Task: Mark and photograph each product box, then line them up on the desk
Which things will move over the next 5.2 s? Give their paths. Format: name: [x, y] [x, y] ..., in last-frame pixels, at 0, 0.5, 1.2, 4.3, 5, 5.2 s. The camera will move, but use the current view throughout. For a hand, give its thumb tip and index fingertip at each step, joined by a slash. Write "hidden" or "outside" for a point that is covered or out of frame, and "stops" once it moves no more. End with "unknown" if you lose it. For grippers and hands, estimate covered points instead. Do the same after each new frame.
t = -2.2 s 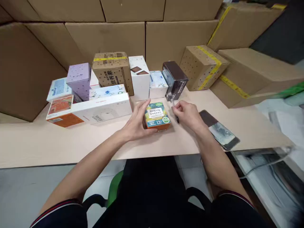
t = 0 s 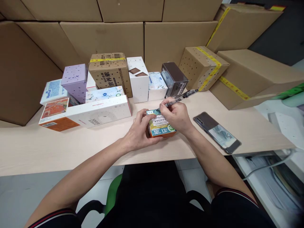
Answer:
small orange and teal product box: [161, 124] [160, 123] [161, 122] [150, 119] [160, 122] [161, 122]
black pen: [179, 99] [200, 93] [173, 112] hidden [178, 116] [178, 116]
smartphone in a clear case: [217, 133] [217, 133] [217, 133] [172, 134] [202, 126] [201, 126]
left hand: [161, 140]/[156, 117] [161, 139]/[156, 117] [161, 138]/[155, 114] [156, 133]/[154, 109] [157, 136]/[154, 107] [158, 136]/[154, 107]
right hand: [160, 105]/[162, 110] [177, 94]/[178, 101] [174, 117]/[179, 120] [185, 120]/[158, 115] [196, 128]/[206, 120] [196, 128]/[205, 121]

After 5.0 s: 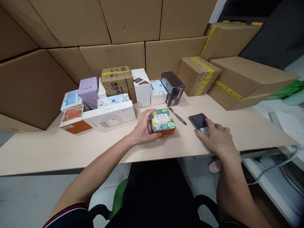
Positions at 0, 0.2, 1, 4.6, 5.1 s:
small orange and teal product box: [162, 122] [163, 123] [180, 115] [190, 91] [190, 91]
smartphone in a clear case: [202, 126] [201, 126] [225, 137] stops
dotted cardboard box with yellow tape: [199, 75] [199, 75] [199, 75] [153, 132] [157, 132]
left hand: [160, 135]/[156, 110] [161, 135]/[156, 110] [164, 144]/[157, 115] unknown
right hand: [197, 128]/[205, 120] [196, 128]/[204, 121] [177, 131]/[192, 108] [179, 135]/[183, 123] [181, 131]/[187, 116]

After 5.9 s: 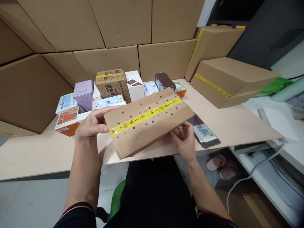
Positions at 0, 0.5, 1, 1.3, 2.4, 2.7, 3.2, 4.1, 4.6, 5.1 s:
black pen: hidden hidden hidden [183, 105] [190, 98] [189, 99] [216, 94] hidden hidden hidden
smartphone in a clear case: [203, 132] [203, 132] [203, 132] [203, 132] [203, 132] [203, 132] [203, 132] [194, 124] [198, 124] [202, 136]
dotted cardboard box with yellow tape: [148, 122] [138, 121] [138, 123] stops
left hand: [110, 129]/[119, 106] [115, 108]/[115, 94] [116, 109]/[116, 99] [117, 110]/[117, 102] [118, 110]/[119, 104] stops
right hand: [168, 133]/[179, 123] [163, 137]/[170, 131] [177, 122]/[175, 121] [180, 111]/[181, 110] [164, 108]/[164, 118] [164, 108]/[164, 118] [185, 101]/[183, 105] [184, 127]/[196, 117] [194, 127]/[205, 119] [215, 125]/[176, 120]

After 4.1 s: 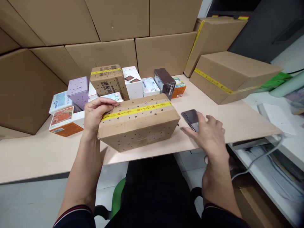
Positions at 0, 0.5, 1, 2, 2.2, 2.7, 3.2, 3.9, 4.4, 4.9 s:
smartphone in a clear case: [194, 121] [198, 121] [205, 135] [163, 136] [163, 136] [165, 136] [220, 127] [195, 124] [201, 131] [201, 131]
dotted cardboard box with yellow tape: [139, 122] [139, 123] [139, 123] [126, 126] [126, 126] [126, 126] [140, 122] [141, 123] [142, 129] hidden
left hand: [113, 107]/[114, 102] [114, 107]/[115, 102] [114, 107]/[115, 102] [114, 107]/[115, 103] [114, 107]/[115, 103] [114, 107]/[116, 103] [114, 107]/[115, 103] [115, 107]/[116, 103] [114, 108]/[116, 103] [128, 111]/[130, 103]
right hand: [184, 125]/[196, 114] [195, 125]/[205, 116] [218, 122]/[176, 117] [174, 118]/[142, 124] [175, 118]/[143, 123] [175, 116]/[144, 119] [224, 122]/[210, 113] [187, 130]/[192, 112] [173, 144]/[168, 101] unknown

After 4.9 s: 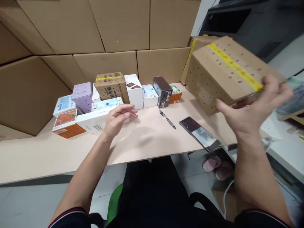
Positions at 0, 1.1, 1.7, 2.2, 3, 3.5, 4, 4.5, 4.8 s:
small orange and teal product box: [175, 94] [172, 95] [180, 101] [144, 118] [147, 118] [148, 120] [148, 119] [145, 122] [145, 123]
left hand: [130, 114]/[132, 106] [142, 122]/[144, 119] [145, 121]/[145, 119] [142, 115]/[142, 110] [141, 113]/[142, 110] [144, 118]/[144, 109] [143, 116]/[143, 106] [139, 113]/[140, 108] [141, 115]/[140, 107]

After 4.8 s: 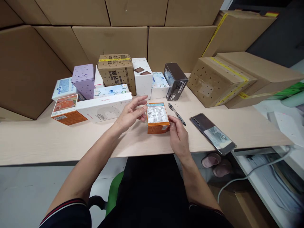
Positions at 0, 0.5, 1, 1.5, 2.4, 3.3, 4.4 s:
black pen: [177, 115] [177, 115] [176, 113] [187, 103] [189, 109] [179, 99] [178, 118]
left hand: [149, 107]/[149, 97] [151, 134]/[150, 97] [154, 130]/[151, 93] [154, 134]/[152, 95] [155, 130]/[149, 90] [164, 136]/[153, 94] [163, 131]/[150, 93]
right hand: [171, 123]/[167, 117] [174, 123]/[169, 117] [178, 118]/[182, 119] [183, 111]/[184, 112] [173, 104]/[173, 105] [162, 101]/[162, 106] [176, 114]/[169, 106]

